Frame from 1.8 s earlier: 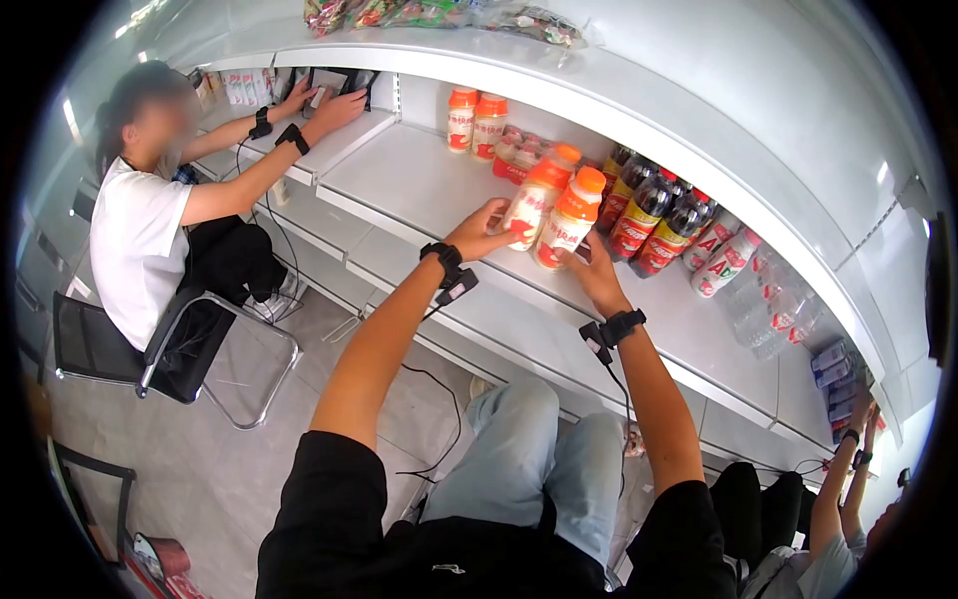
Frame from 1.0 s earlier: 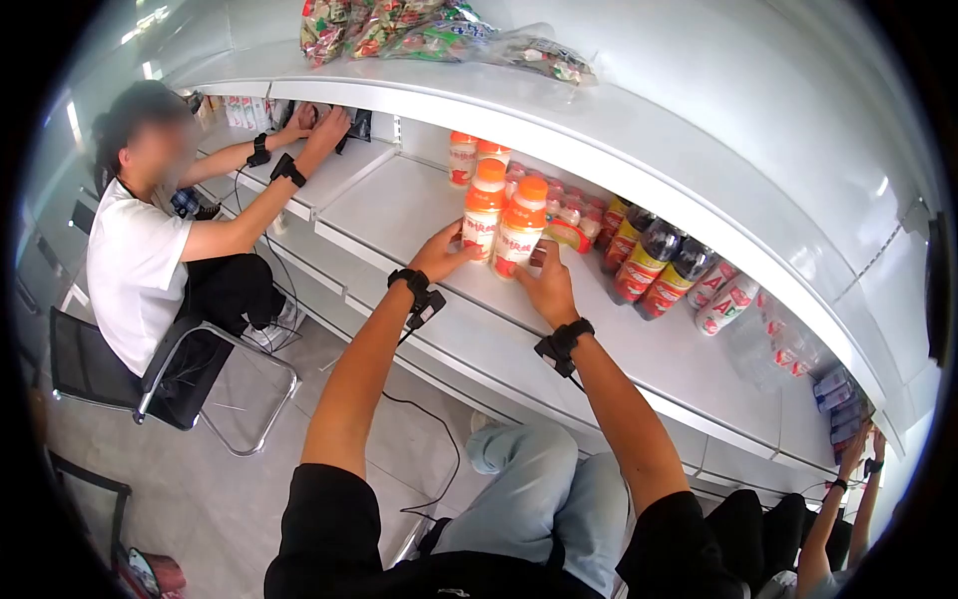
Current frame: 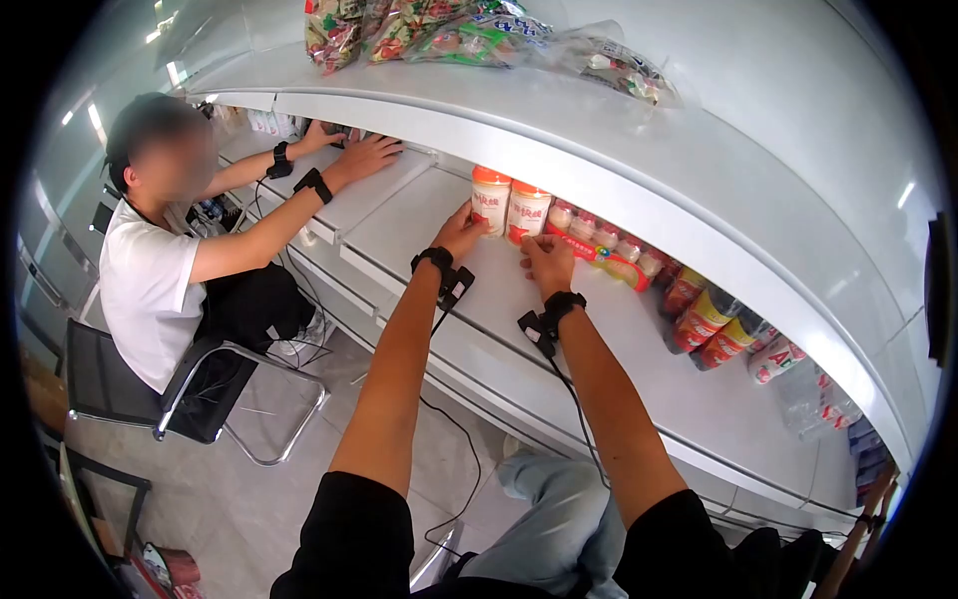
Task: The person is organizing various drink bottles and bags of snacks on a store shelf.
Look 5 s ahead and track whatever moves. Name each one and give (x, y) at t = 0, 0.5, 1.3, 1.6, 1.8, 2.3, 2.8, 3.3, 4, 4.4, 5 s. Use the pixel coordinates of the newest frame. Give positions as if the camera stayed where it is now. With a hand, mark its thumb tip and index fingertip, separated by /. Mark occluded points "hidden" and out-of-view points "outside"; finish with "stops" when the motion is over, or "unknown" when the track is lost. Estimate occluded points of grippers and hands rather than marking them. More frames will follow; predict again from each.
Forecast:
left hand: (489, 224)/(485, 199) (494, 218)/(477, 194) (593, 487)/(611, 460) (659, 548)/(668, 539) (678, 567)/(684, 563) (646, 552)/(653, 543) (639, 533)/(647, 526) (655, 532)/(661, 527) (593, 546)/(604, 520) (573, 553)/(594, 513) (576, 550)/(595, 511)
right hand: (524, 238)/(532, 244) (527, 239)/(533, 243) (586, 559)/(592, 534) (623, 593)/(636, 574) (635, 597)/(649, 581) (615, 588)/(624, 576) (611, 582)/(622, 567) (734, 541)/(732, 536) (668, 524)/(682, 519) (668, 514)/(684, 508) (669, 507)/(677, 504)

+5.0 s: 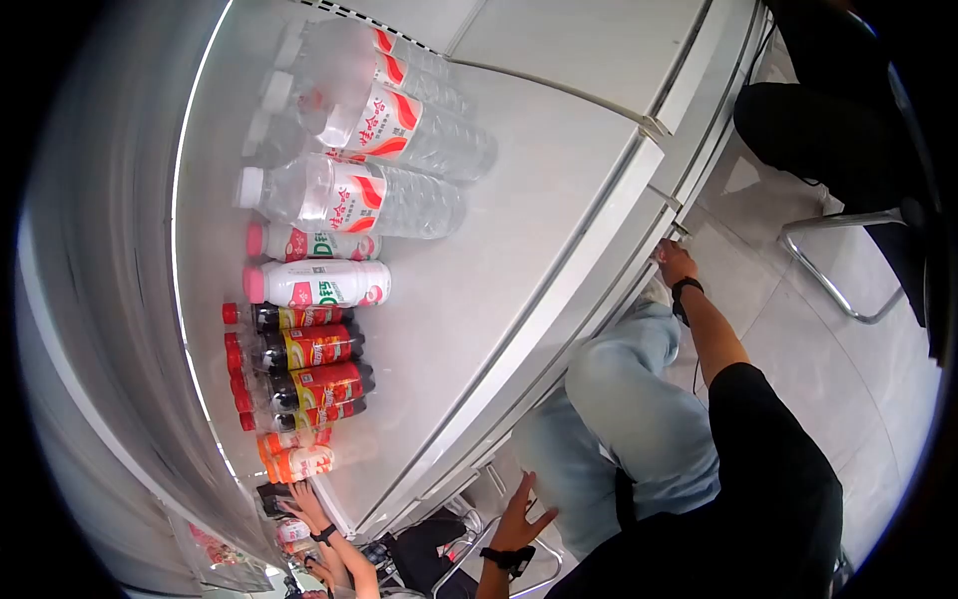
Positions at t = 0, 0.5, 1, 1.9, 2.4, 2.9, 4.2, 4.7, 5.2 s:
four-pack of small cartoon drink bottles: (666, 249) (674, 260) (734, 348) (446, 519) (355, 435) (353, 419) stops
left hand: (557, 513)/(532, 475) (563, 514)/(534, 481) (546, 520)/(526, 495) (437, 551)/(401, 524) (348, 468)/(325, 449) (359, 455)/(332, 434) (514, 543)/(507, 527) (463, 581)/(454, 572) outside
right hand: (660, 261)/(661, 246) (689, 280)/(701, 265) (743, 354)/(749, 334) (435, 540)/(419, 508) (345, 426)/(334, 396) (353, 415)/(347, 372) (599, 501)/(586, 472) outside/(562, 591) outside

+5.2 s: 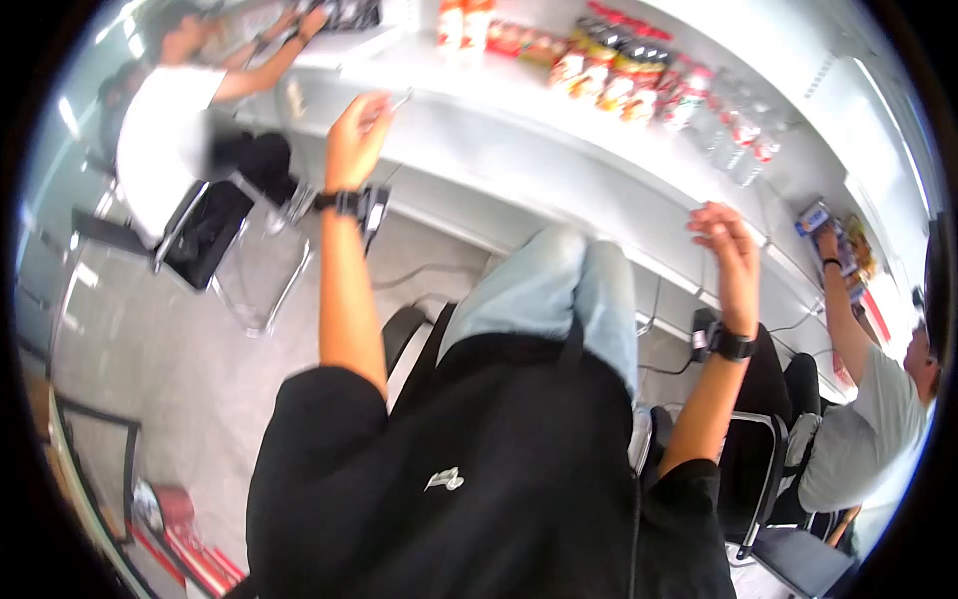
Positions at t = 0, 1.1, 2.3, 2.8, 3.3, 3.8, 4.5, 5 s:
clear bag of dark and white candies: outside outside outside outside outside outside (824, 40) (806, 61)
left hand: (392, 110)/(387, 97) (532, 200)/(536, 193) outside outside outside outside (811, 40)/(804, 43) (784, 66)/(778, 56)
right hand: (715, 226)/(705, 207) (666, 237)/(656, 234) (742, 15)/(735, 8) outside outside outside (832, 52)/(833, 58) (813, 90)/(810, 73)

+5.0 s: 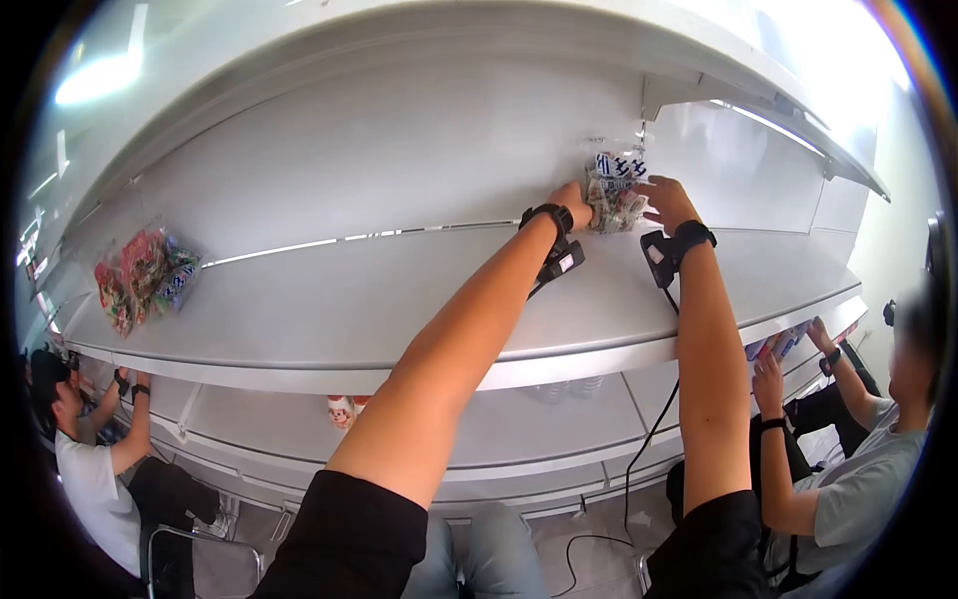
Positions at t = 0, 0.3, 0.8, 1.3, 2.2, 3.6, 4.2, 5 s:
clear bag of green candies: (175, 282) (175, 282) (175, 282) (177, 284) (362, 227) (563, 162) (548, 186) (542, 188)
left hand: (589, 216)/(577, 198) (597, 210)/(589, 190) (407, 141)/(398, 127) (181, 301)/(182, 293) (331, 153)/(338, 163) (538, 178)/(517, 170) (514, 209)/(496, 189) (492, 186)/(470, 161)
right hand: (641, 214)/(628, 189) (638, 201)/(636, 180) (672, 169)/(670, 166) (607, 141)/(602, 142) (345, 279)/(398, 200) (614, 146)/(611, 131) (585, 189)/(593, 171) (593, 176)/(589, 176)

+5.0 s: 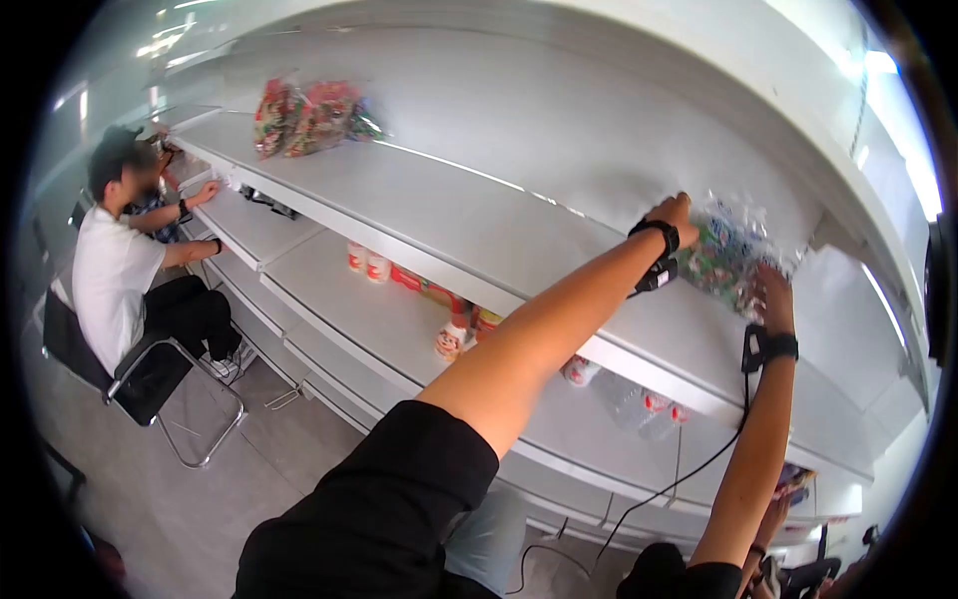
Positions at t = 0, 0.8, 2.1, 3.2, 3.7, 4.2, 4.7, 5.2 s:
red hawthorn snack bag: (320, 117) (333, 109) (655, 213) (651, 208) (650, 211) (654, 210) (652, 211) (646, 185)
red hawthorn snack bag: (272, 117) (272, 117) (272, 117) (272, 117) (272, 117) (284, 112) (336, 118) (637, 235)
left hand: (693, 231)/(682, 201) (322, 116)/(309, 108) (637, 186)/(626, 146) (626, 213)/(603, 171) (323, 95)/(299, 70) (279, 107)/(269, 111) (352, 121)/(336, 127) (680, 207)/(675, 203)
right hand: (762, 268)/(756, 265) (699, 206)/(692, 204) (684, 214)/(691, 203) (680, 231)/(673, 232) (683, 217)/(672, 218) (681, 221)/(672, 216) (682, 220)/(671, 218) (660, 235)/(644, 224)

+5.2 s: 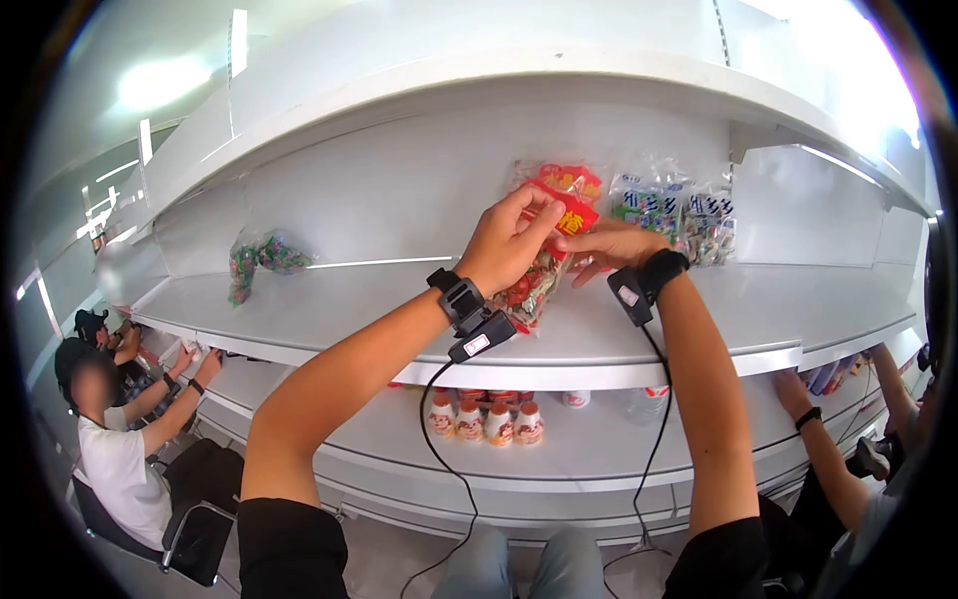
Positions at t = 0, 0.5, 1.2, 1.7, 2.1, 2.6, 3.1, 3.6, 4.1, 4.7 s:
red hawthorn snack bag: (542, 255) (558, 221) stops
clear bag of green candies: (242, 270) (242, 270) (242, 270) (238, 262) (242, 263) (400, 290) (684, 280) (691, 242) (662, 221) (593, 231)
left hand: (557, 212)/(555, 210) (540, 220)/(526, 203) (332, 221)/(318, 199) (242, 266)/(233, 269) (247, 261)/(246, 270) (395, 276)/(394, 260) (639, 305)/(631, 266) (677, 310)/(672, 258) (668, 284)/(657, 247) (283, 284)/(287, 273)
right hand: (557, 245)/(548, 241) (600, 198)/(595, 173) (576, 162)/(570, 160) (283, 269)/(296, 255) (273, 285)/(289, 271) (409, 297)/(431, 267) (706, 288)/(708, 255) (704, 259)/(713, 228) (676, 238)/(688, 211) (492, 214)/(481, 209)

